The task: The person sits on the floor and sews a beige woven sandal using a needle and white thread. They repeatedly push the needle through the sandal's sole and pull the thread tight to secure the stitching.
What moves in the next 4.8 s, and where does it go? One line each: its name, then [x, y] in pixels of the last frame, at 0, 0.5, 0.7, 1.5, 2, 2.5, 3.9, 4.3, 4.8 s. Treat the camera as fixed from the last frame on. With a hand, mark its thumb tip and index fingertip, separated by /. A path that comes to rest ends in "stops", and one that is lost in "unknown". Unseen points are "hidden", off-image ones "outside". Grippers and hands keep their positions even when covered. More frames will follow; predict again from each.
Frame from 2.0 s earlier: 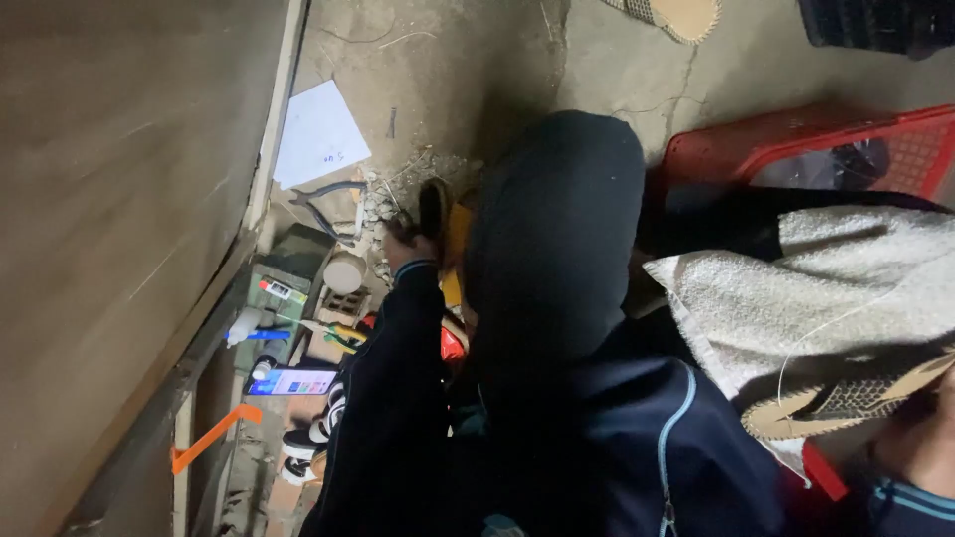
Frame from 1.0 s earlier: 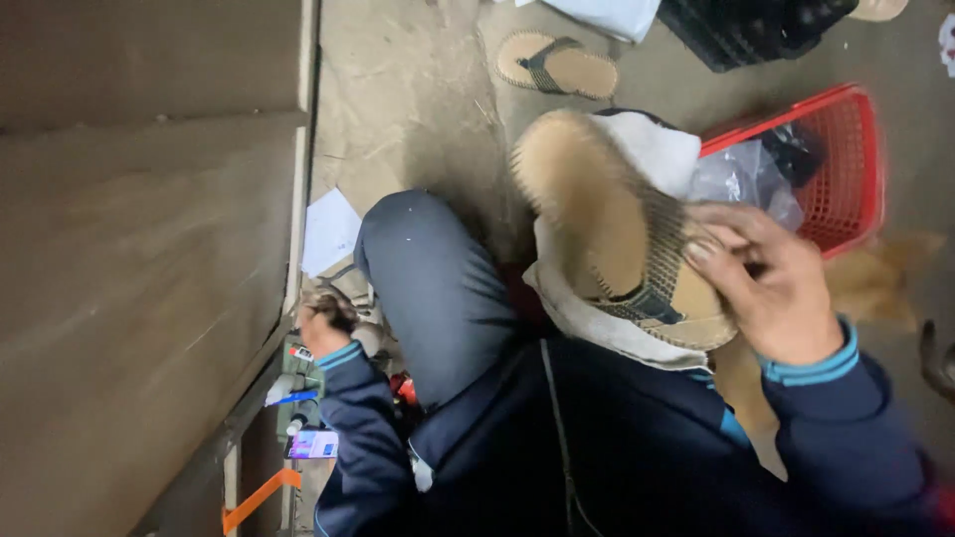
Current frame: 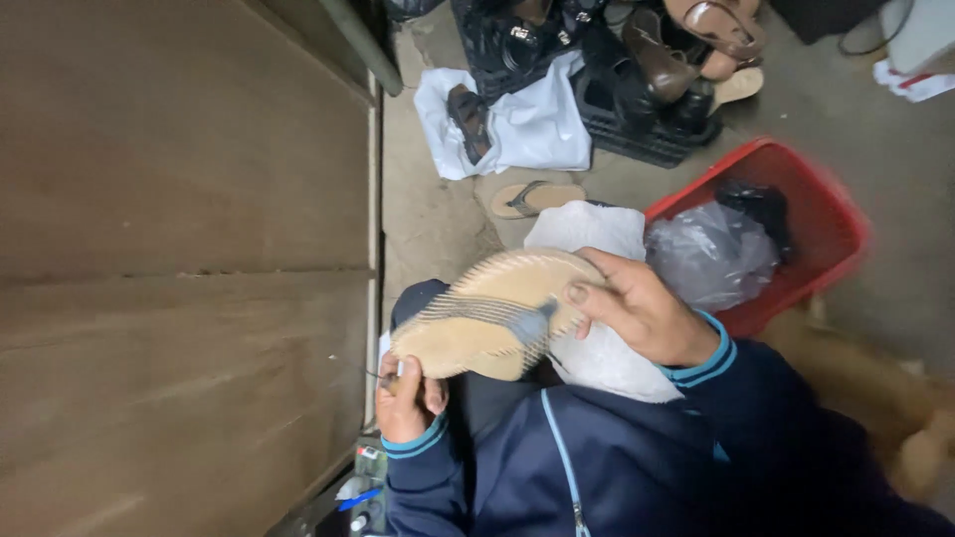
beige woven flip-flop sandal: [495, 315] [512, 296] [515, 288] [542, 263] [538, 266] [522, 268] [482, 295] stops
wooden-handled stitching awl: [385, 380] [425, 367] [469, 336] [532, 251] [531, 250] [509, 255] [463, 285] [465, 285] [400, 350]
white thread: [521, 272] [521, 272] [521, 272] [521, 272] [521, 272] [521, 272] [478, 261] [485, 281] [451, 310]
left hand: [414, 360]/[408, 356] [444, 356]/[440, 345] [478, 346]/[466, 318] [524, 272]/[530, 252] [519, 270]/[529, 252] [496, 274]/[510, 258] [461, 288]/[460, 298] [465, 288]/[469, 294] [416, 343]/[396, 370]
right hand: [569, 291]/[560, 297] [535, 288]/[525, 268] [540, 275]/[536, 283] [568, 255]/[566, 265] [565, 257]/[558, 261] [537, 266]/[546, 266] [521, 281]/[515, 299] [495, 279]/[481, 271] [503, 276]/[491, 271]

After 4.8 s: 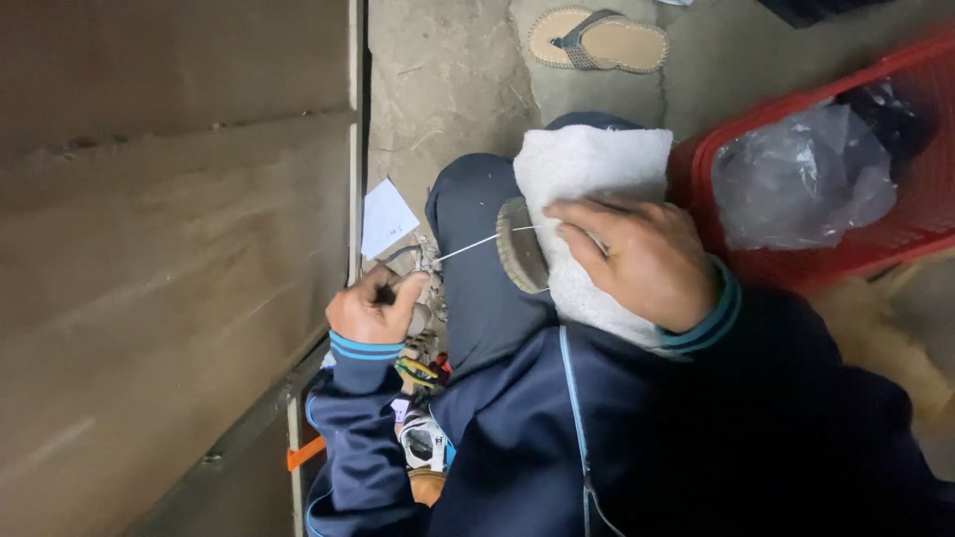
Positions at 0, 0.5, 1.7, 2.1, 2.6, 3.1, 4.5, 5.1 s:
beige woven flip-flop sandal: [521, 246] [520, 253] [554, 239] [558, 234] [560, 236] [541, 243] [561, 237] [571, 233]
wooden-handled stitching awl: [400, 279] [431, 275] [496, 253] [530, 251] [327, 417] [378, 323] [518, 274] [533, 281]
white thread: [475, 245] [516, 248] [534, 234] [553, 229] [484, 294] [477, 250] [561, 218] [537, 214]
left hand: [422, 274]/[394, 301] [457, 258]/[464, 259] [504, 255]/[510, 244] [552, 246]/[545, 222] [394, 421]/[375, 427] [404, 302]/[386, 276] [537, 257]/[520, 290] [549, 257]/[561, 233]
right hand: [565, 227]/[547, 213] [606, 296]/[587, 286] [586, 231]/[589, 232] [587, 230]/[589, 235] [597, 230]/[596, 221] [569, 250]/[584, 233] [654, 130]/[676, 194] [584, 281]/[623, 257]

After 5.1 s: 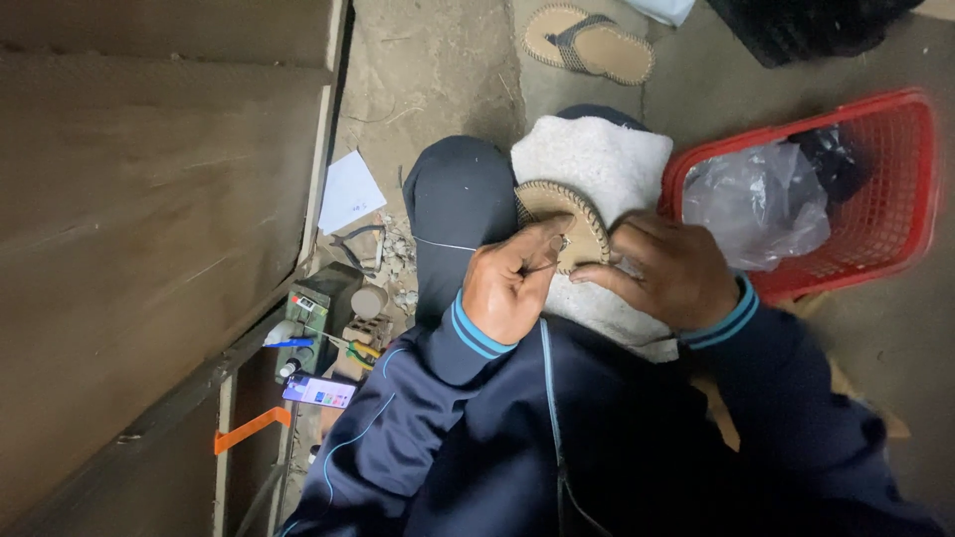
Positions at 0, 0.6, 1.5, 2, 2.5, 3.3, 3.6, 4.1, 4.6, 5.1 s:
beige woven flip-flop sandal: [570, 227] [618, 238] [640, 221] [636, 225] [576, 218] [515, 229] [520, 230] [524, 231] stops
wooden-handled stitching awl: [531, 270] [503, 215] [653, 186] [655, 187] [559, 199] [488, 194] [503, 194] [504, 192] [396, 221] hidden
white thread: [445, 245] [445, 245] [445, 245] [445, 245] [478, 220] [532, 180] [688, 171] [537, 176] [465, 199] [488, 224]
left hand: [550, 247]/[565, 225] [503, 250]/[510, 210] [629, 223]/[652, 196] [627, 222]/[651, 198] [534, 210]/[564, 191] [484, 207]/[493, 200] [506, 191]/[507, 200] [512, 191]/[504, 206] [432, 217]/[388, 242] [447, 202]/[457, 237]
right hand: [577, 276]/[618, 257] [664, 212]/[649, 183] [675, 196]/[659, 192] [670, 203]/[662, 183] [596, 212]/[594, 195] [678, 151]/[691, 152] [549, 198]/[550, 181] [552, 185]/[540, 165] [555, 184]/[541, 155] [673, 252]/[639, 257]

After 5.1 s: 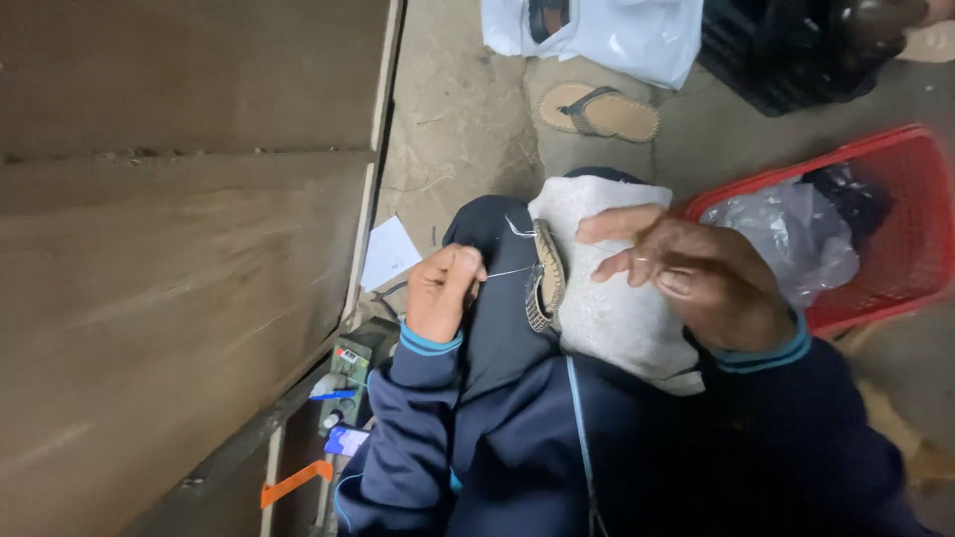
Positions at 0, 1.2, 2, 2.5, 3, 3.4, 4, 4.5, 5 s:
beige woven flip-flop sandal: [545, 277] [581, 278] [576, 281] [566, 281] [592, 278] [590, 271] [588, 274] [615, 271] [612, 265]
wooden-handled stitching awl: hidden [548, 258] [302, 353] [533, 294] [556, 309] [568, 320] [583, 318] [551, 283] [605, 256]
white thread: [510, 270] [566, 242] [489, 275] [457, 281] [472, 285] [481, 288] [481, 288] [578, 264] [514, 260]
left hand: [472, 252]/[482, 282] [560, 243]/[568, 248] [318, 340]/[300, 340] [538, 278]/[548, 274] [574, 287]/[588, 274] [587, 288]/[598, 273] [597, 282]/[610, 271] [554, 283]/[566, 265] [605, 284]/[606, 258]
right hand: [667, 281]/[638, 286] [612, 270]/[625, 288] [679, 216]/[683, 229] [618, 253]/[605, 223] [662, 231]/[644, 243] [621, 304]/[619, 248] [619, 309]/[648, 303] [663, 263]/[683, 267] [652, 248]/[652, 253]

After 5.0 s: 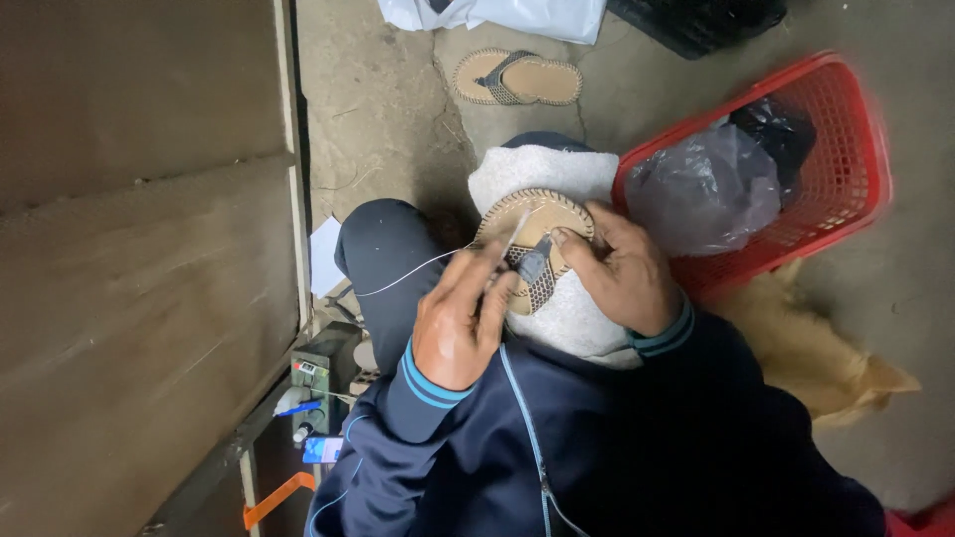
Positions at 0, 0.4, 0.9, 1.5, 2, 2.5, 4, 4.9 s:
beige woven flip-flop sandal: [534, 246] [537, 243] [526, 245] [494, 240] [450, 263] [450, 271] [431, 293] [466, 270]
wooden-handled stitching awl: [507, 248] [536, 229] [520, 231] [479, 229] [413, 254] [419, 250] [363, 303] [415, 306]
white thread: [418, 268] [418, 268] [418, 268] [439, 247] [456, 230] [459, 251] [431, 271] [445, 250]
left hand: [511, 277]/[509, 250] [527, 265]/[535, 237] [506, 265]/[521, 233] [467, 235]/[486, 223] [406, 259]/[423, 252] [418, 248]/[420, 268] [395, 276]/[381, 301] [433, 275]/[425, 319]
right hand: [560, 229]/[564, 232] [563, 231]/[559, 228] [549, 236]/[563, 242] [496, 242]/[512, 233] [550, 187]/[555, 178] [493, 251]/[470, 266] [502, 274]/[487, 282] [481, 253]/[489, 246]

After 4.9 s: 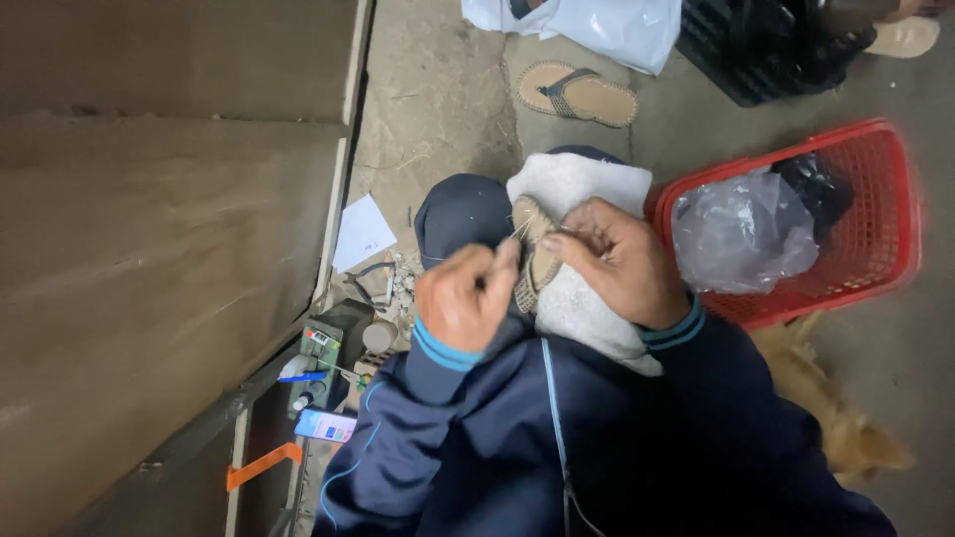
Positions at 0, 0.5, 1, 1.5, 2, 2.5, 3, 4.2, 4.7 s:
beige woven flip-flop sandal: [534, 254] [545, 251] [541, 251] [537, 252] [549, 253] [548, 244] [560, 241] [596, 236] [596, 236]
wooden-handled stitching awl: [485, 276] [484, 239] [232, 336] [505, 258] [515, 258] [512, 269] [529, 268] [620, 204] [617, 205]
white thread: [519, 230] [525, 218] [431, 255] [524, 226] [573, 219] [450, 253] stops
left hand: [510, 249]/[490, 291] [506, 235]/[509, 235] [191, 322]/[221, 344] [515, 248]/[515, 234] [527, 241]/[533, 229] [534, 250]/[541, 241] [551, 250]/[558, 240] [600, 239]/[616, 210] [594, 237]/[613, 212]
right hand: [553, 239]/[559, 235] [569, 238]/[575, 236] [662, 190]/[670, 194] [564, 231]/[557, 188] [592, 200]/[603, 225] [572, 278]/[598, 249] [557, 280]/[592, 274] [618, 224]/[617, 211] [618, 224]/[620, 224]

